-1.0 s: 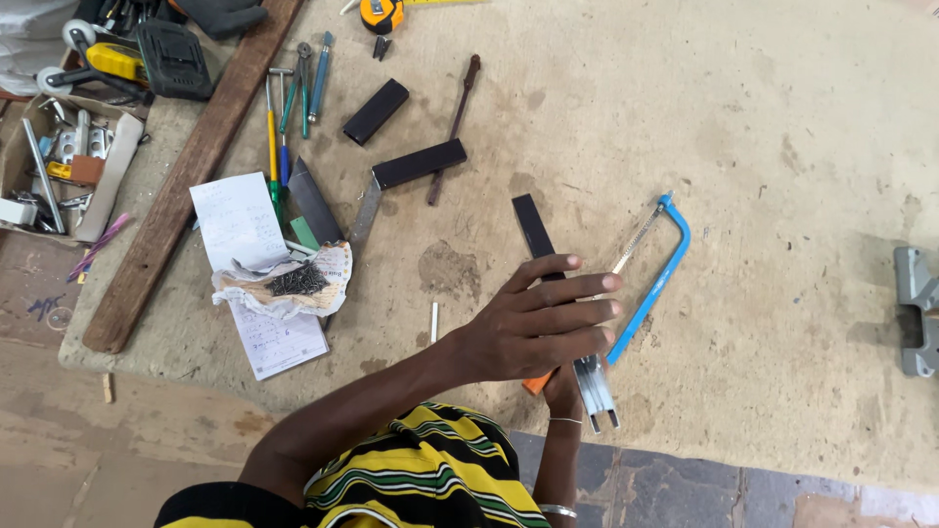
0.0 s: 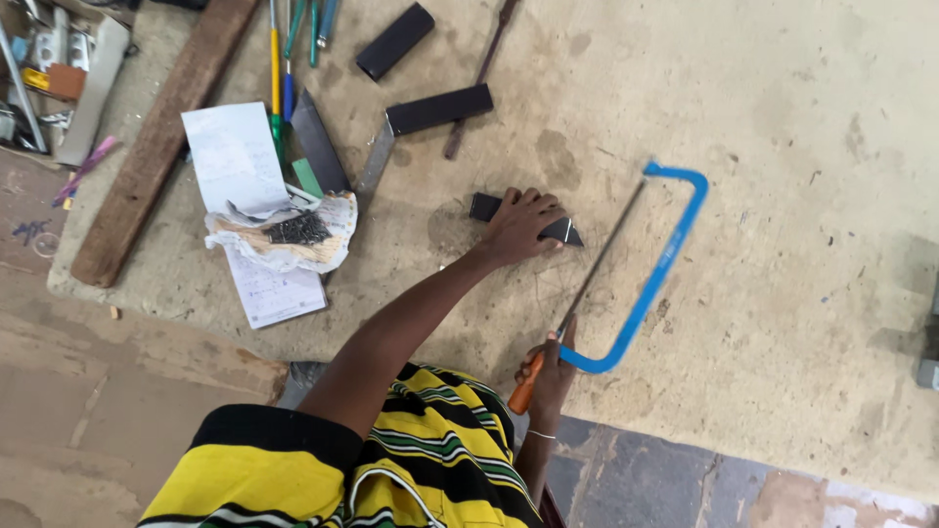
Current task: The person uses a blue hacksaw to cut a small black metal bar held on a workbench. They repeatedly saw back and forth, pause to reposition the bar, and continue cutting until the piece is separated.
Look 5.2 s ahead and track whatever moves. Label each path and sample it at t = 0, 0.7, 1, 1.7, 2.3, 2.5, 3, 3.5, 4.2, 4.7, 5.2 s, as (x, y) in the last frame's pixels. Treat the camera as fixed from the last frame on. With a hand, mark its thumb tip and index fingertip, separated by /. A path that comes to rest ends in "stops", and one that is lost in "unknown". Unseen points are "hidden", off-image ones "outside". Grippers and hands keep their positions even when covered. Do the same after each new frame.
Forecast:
blue hacksaw with orange handle: (654, 282) (617, 246) (615, 245) (606, 254) (611, 224) (603, 280) (622, 229) (608, 279) (612, 279) (620, 235) (631, 200)
right hand: (553, 338)/(573, 316) (543, 328)/(556, 304) (546, 330)/(560, 305) (543, 341)/(555, 319) (550, 309)/(559, 292) (538, 369)/(554, 344) (557, 311)/(573, 291) (547, 361)/(563, 336) (545, 369)/(559, 346) (553, 332)/(564, 310) (564, 305)/(573, 285)

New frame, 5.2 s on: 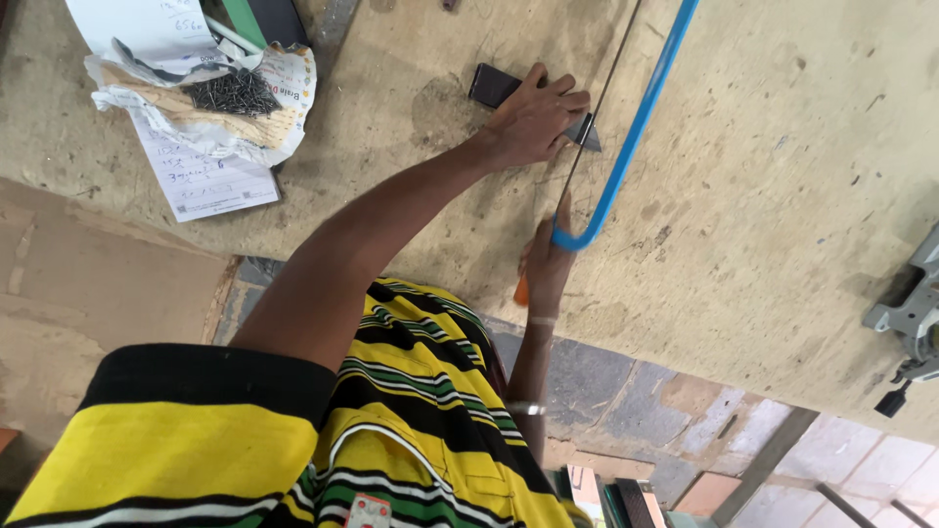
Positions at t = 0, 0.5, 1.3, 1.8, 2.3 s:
blue hacksaw with orange handle: (646, 109) (609, 186) (604, 201) (615, 190) (609, 207)
right hand: (544, 225)/(555, 202) (517, 283)/(538, 256) (516, 295)/(537, 268) (535, 291)/(551, 266) (523, 301)/(539, 278)

